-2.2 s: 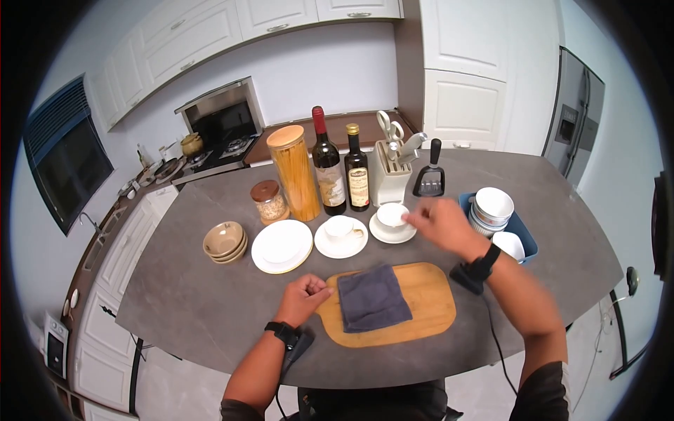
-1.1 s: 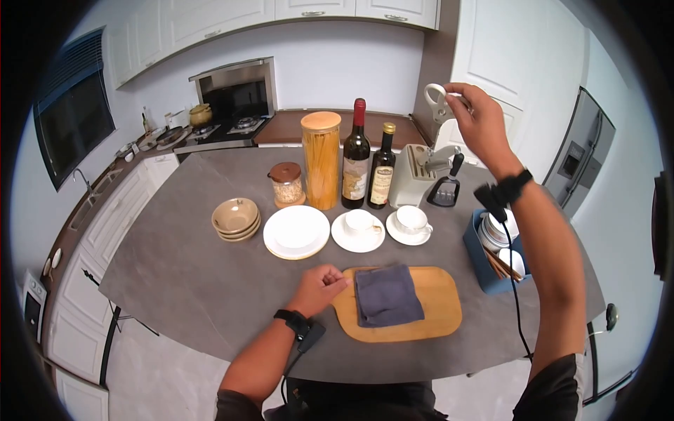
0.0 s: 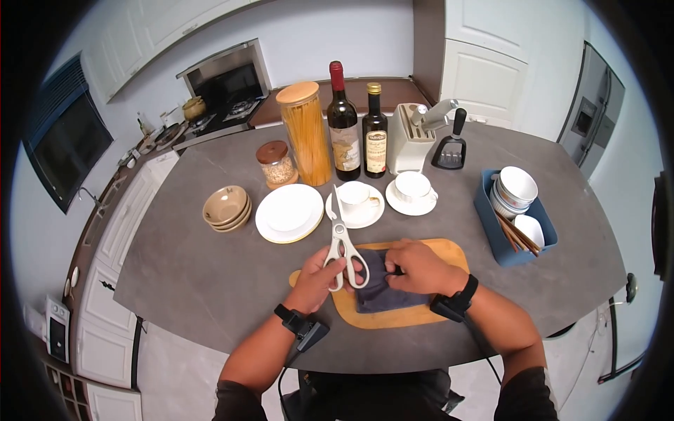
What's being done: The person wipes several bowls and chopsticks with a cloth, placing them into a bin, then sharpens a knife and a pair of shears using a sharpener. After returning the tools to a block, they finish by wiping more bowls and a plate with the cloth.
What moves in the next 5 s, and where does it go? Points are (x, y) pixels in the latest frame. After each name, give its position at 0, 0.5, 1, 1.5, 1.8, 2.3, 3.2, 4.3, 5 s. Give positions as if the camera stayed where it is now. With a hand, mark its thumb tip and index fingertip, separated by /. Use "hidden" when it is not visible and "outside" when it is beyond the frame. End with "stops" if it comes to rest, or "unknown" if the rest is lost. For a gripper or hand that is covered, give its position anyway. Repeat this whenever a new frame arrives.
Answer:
white-handled kitchen shears: (340, 238) (361, 242) (393, 252) (376, 255) (376, 256) (390, 255) (379, 263) (381, 254) hidden
dark grey cloth: (385, 281) (387, 268) (408, 259) (399, 262) (391, 256) (392, 258) (381, 262) (390, 263) (397, 264)
left hand: (342, 258)/(349, 253) (362, 262)/(369, 257) (393, 270)/(396, 273) (378, 271)/(382, 267) (382, 268)/(381, 266) (380, 269)/(374, 272) (373, 277)/(367, 278) (373, 260)/(369, 272) unknown
right hand: (391, 278)/(394, 269) (403, 252)/(401, 250) (402, 257)/(397, 257) (392, 259)/(390, 258) (389, 265)/(389, 256) (386, 270)/(384, 260) (373, 278)/(372, 263) (378, 270)/(378, 251) (381, 261)/(376, 263)

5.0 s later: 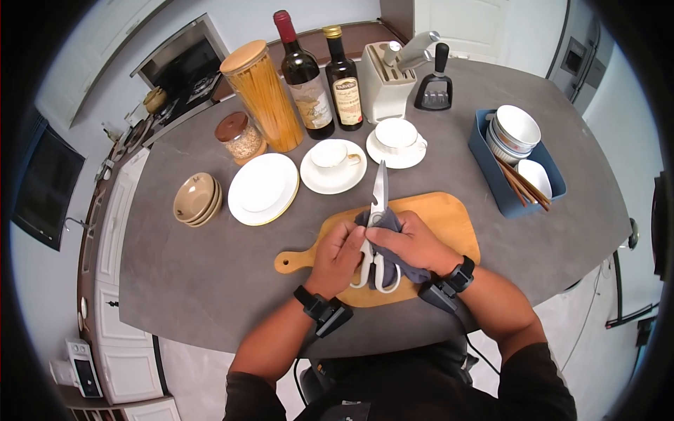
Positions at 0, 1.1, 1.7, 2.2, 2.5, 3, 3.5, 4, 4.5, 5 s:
white-handled kitchen shears: hidden (368, 220) (359, 223) (352, 221) (345, 219) (335, 214) (338, 224) (370, 237) (365, 245) (353, 230)
dark grey cloth: (390, 234) (381, 227) (370, 237) (374, 247) (377, 238) (376, 223) (365, 222) (381, 231) (377, 240) (379, 232)
right hand: (370, 235)/(365, 237) (367, 232)/(365, 233) (359, 255)/(353, 237) (357, 268)/(353, 257) (355, 257)/(354, 245) (365, 232)/(360, 224) (370, 235)/(354, 230) (359, 263)/(352, 240) (356, 273)/(356, 256) (379, 223)/(365, 216)

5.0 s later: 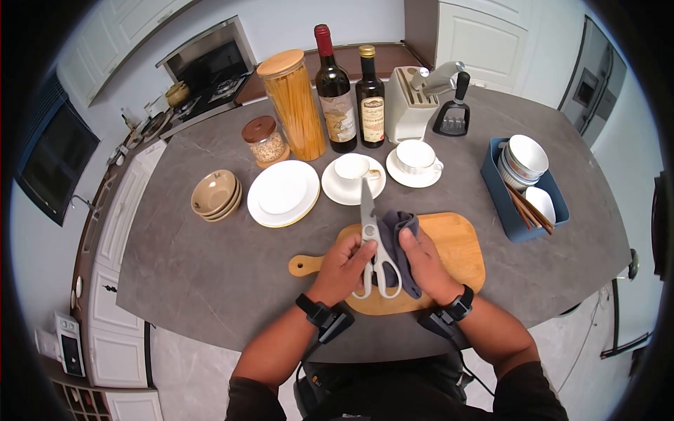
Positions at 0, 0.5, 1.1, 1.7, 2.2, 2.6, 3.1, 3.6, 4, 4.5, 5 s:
white-handled kitchen shears: (372, 238) (365, 236) (350, 229) (367, 236) (351, 229) (338, 226) (342, 226) (364, 234) (370, 237) stops
dark grey cloth: (396, 242) (391, 256) (387, 252) (391, 255) (390, 251) (392, 250) (402, 236) (421, 219) (426, 217) (431, 217) (432, 217)
left hand: (373, 242)/(373, 253) (368, 241)/(370, 246) (351, 231)/(355, 244) (372, 242)/(374, 252) (352, 228)/(362, 241) (342, 224)/(355, 233) (353, 228)/(361, 236) (375, 245)/(378, 256) (378, 249)/(384, 260) stops
right hand: (398, 232)/(383, 226) (394, 250)/(389, 241) (382, 264)/(378, 240) (382, 268)/(381, 243) (382, 263)/(379, 235) (382, 258)/(380, 231) (400, 234)/(399, 217) (426, 213)/(418, 204) (419, 221)/(418, 212) (415, 226)/(422, 210) (436, 215)/(429, 207)

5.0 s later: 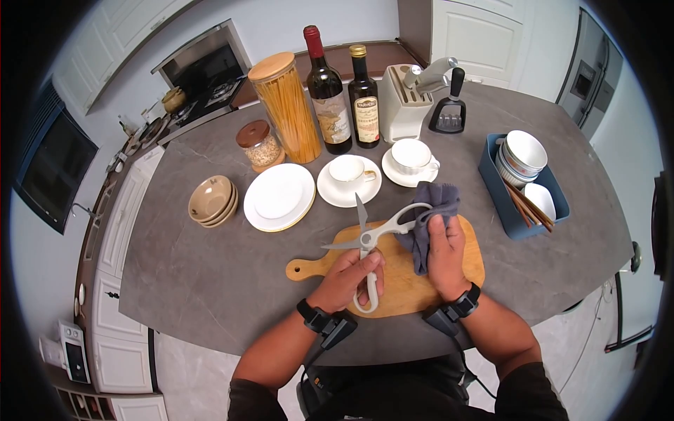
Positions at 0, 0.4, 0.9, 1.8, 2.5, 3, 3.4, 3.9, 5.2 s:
dark grey cloth: (428, 218) (402, 234) (409, 236) (398, 250) (399, 250) (398, 250) (394, 255) stops
left hand: (373, 251)/(381, 265) (367, 246)/(377, 258) (381, 258)/(387, 271) (384, 265)/(388, 279) (389, 266)/(388, 280) (373, 254)/(381, 274) (368, 254)/(384, 273) (369, 254)/(385, 270) (372, 253)/(383, 277)
right hand: (431, 216)/(425, 208) (403, 237)/(400, 221) (404, 238)/(399, 228) (389, 248)/(382, 253) (391, 248)/(381, 251) (391, 251)/(383, 247) (379, 266)/(377, 255) (385, 261)/(382, 258) (385, 257)/(380, 257)

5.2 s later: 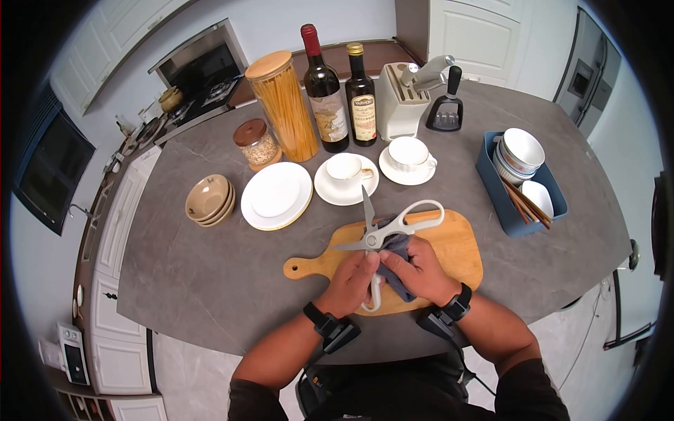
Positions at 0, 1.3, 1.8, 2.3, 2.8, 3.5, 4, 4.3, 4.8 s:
white-handled kitchen shears: (375, 240) (376, 241) (374, 242) (356, 233) (353, 231) (347, 226) (337, 224) (365, 234) (330, 222)
dark grey cloth: (395, 254) (396, 250) (393, 245) (387, 250) (383, 259) (378, 278) (396, 240) (424, 218) (389, 254)
left hand: (370, 251)/(381, 275) (378, 254)/(387, 263) (373, 250)/(381, 271) (357, 242)/(371, 266) (351, 240)/(373, 241) (349, 236)/(379, 240) (343, 232)/(362, 236) (365, 244)/(377, 255) (335, 227)/(351, 215)
right hand: (382, 255)/(378, 254) (386, 254)/(380, 253) (383, 256)/(377, 255) (381, 263)/(373, 253) (375, 279)/(367, 271) (383, 296)/(375, 293) (401, 239)/(391, 228) (436, 207)/(425, 198) (385, 255)/(379, 246)

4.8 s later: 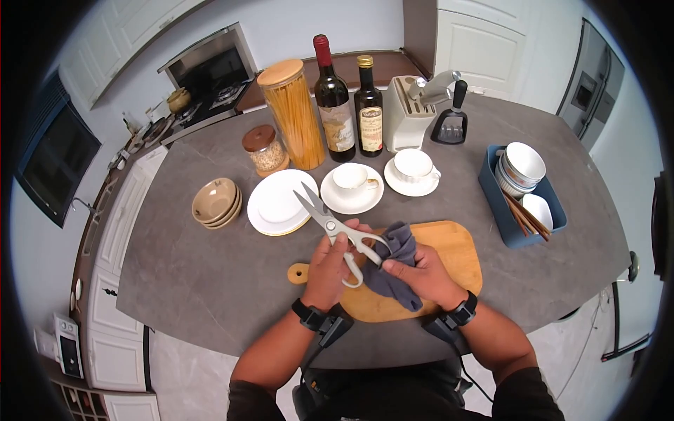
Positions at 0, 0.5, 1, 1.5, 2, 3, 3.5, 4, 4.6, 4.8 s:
white-handled kitchen shears: (336, 229) (337, 230) (337, 232) (326, 234) (320, 241) (449, 38) (421, 55) (413, 61) stops
dark grey cloth: (394, 261) (420, 237) (398, 253) (386, 271) stops
left hand: (341, 234)/(357, 223) (337, 234)/(355, 225) (335, 235)/(353, 230) (329, 235)/(347, 229) (327, 235)/(340, 237) (364, 250)/(364, 265) stops
right hand: (388, 263)/(383, 254) (416, 229)/(412, 227) (402, 268)/(416, 238) (369, 262)/(381, 269) (350, 268)/(349, 264) (487, 8)/(493, 29) (422, 18)/(441, 26) (406, 32)/(424, 35) (409, 41)/(413, 36) (409, 47)/(412, 39)

